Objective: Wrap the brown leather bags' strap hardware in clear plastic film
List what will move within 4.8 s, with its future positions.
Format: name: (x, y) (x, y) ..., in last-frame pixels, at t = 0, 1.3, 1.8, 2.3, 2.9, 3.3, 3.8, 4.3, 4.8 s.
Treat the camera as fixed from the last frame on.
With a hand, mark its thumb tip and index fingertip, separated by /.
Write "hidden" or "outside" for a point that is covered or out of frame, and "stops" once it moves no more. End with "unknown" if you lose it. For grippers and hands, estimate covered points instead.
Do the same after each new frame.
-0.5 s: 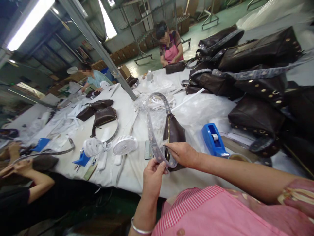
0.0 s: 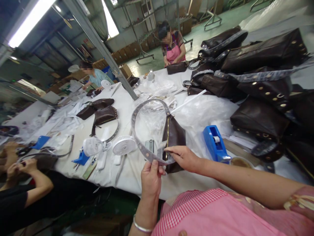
left hand: (157, 161)/(158, 162) (168, 161)/(170, 161) (168, 165)/(168, 163) (170, 162)/(170, 164) (167, 162)/(169, 164) (171, 163)/(172, 164) (174, 169)/(174, 170) (169, 161)/(170, 167) (174, 167)/(175, 166)
right hand: (172, 154)/(163, 151) (170, 159)/(170, 160) (170, 163)/(174, 166) (171, 166)/(172, 165) (170, 167)/(173, 169) (171, 166)/(174, 167) (171, 165)/(178, 166) (173, 167)/(176, 169) (172, 162)/(176, 162)

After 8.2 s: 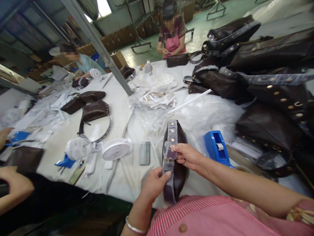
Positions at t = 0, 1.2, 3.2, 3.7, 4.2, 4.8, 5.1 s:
brown leather bag with studded strap: (177, 162) (174, 174) (187, 173) (186, 173) stops
right hand: (171, 147)/(177, 151) (178, 178)/(181, 178) (251, 158)/(246, 159) unknown

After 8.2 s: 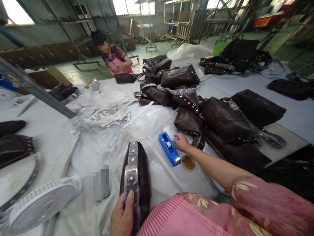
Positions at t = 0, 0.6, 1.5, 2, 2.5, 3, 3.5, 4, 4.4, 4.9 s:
brown leather bag with studded strap: (136, 183) (136, 183) (133, 183) (131, 184) (130, 184) (128, 184) (124, 189) (123, 192) (123, 195) (122, 198)
small paper strip: hidden (172, 134) (158, 172) (153, 172) (139, 186) (126, 190) (124, 198) (123, 203) stops
left hand: (132, 193)/(134, 194) (132, 192)/(134, 195) (126, 194)/(131, 197) (124, 194)/(129, 196) unknown
right hand: (176, 141)/(174, 137) (174, 139)/(172, 134) (168, 180)/(167, 177) (158, 171)/(158, 172) (146, 183)/(147, 185) (130, 191)/(134, 190) (126, 198)/(132, 197) (135, 203)/(129, 206) (120, 207)/(123, 207) (120, 204)/(120, 208)

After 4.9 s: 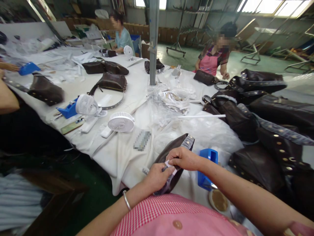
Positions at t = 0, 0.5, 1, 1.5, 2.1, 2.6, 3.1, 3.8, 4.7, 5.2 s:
brown leather bag with studded strap: (171, 161) (171, 161) (171, 158) (172, 158) (176, 158) (178, 158) (181, 159) (183, 159) (176, 155) (176, 155)
small paper strip: (170, 165) (171, 166) (170, 167) (172, 167) (176, 170) (173, 164) (175, 163) (177, 163) (177, 165) (179, 163)
piece of clear tape: hidden hidden hidden hidden hidden hidden hidden (218, 186) (180, 165) (180, 164)
left hand: (173, 167)/(170, 176) (175, 169)/(170, 177) (177, 169)/(171, 176) (176, 171)/(171, 176) (175, 168)/(175, 173) (172, 166)/(169, 169) (175, 165)/(170, 168) (176, 166)/(172, 168) (178, 170)/(172, 169) (177, 169)/(176, 171)
right hand: (170, 163)/(168, 165) (170, 162)/(170, 165) (169, 164)/(172, 166) (176, 175)/(172, 170) (179, 170)/(173, 169) (203, 163)/(200, 153) (225, 180)/(223, 185) (217, 193)/(216, 196) (179, 164)/(183, 171) (180, 166)/(183, 172)

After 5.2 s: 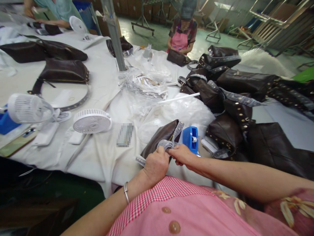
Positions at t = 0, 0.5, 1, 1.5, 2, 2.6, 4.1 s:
brown leather bag with studded strap: (161, 142) (162, 142) (167, 143) (167, 145) (167, 141) (167, 142) (170, 144)
small paper strip: (166, 149) (166, 152) (165, 152) (162, 149) (160, 146) stops
left hand: (165, 156)/(164, 158) (166, 155)/(161, 156) (164, 154)/(160, 155) (160, 153)/(158, 157) (159, 149)/(158, 154) (159, 147)/(159, 152) (164, 149)/(158, 138)
right hand: (167, 152)/(172, 156) (168, 153)/(171, 159) (167, 154)/(170, 158) (165, 152)/(166, 153) (163, 148)/(166, 153) (165, 147)/(166, 152) (177, 158)/(173, 155)

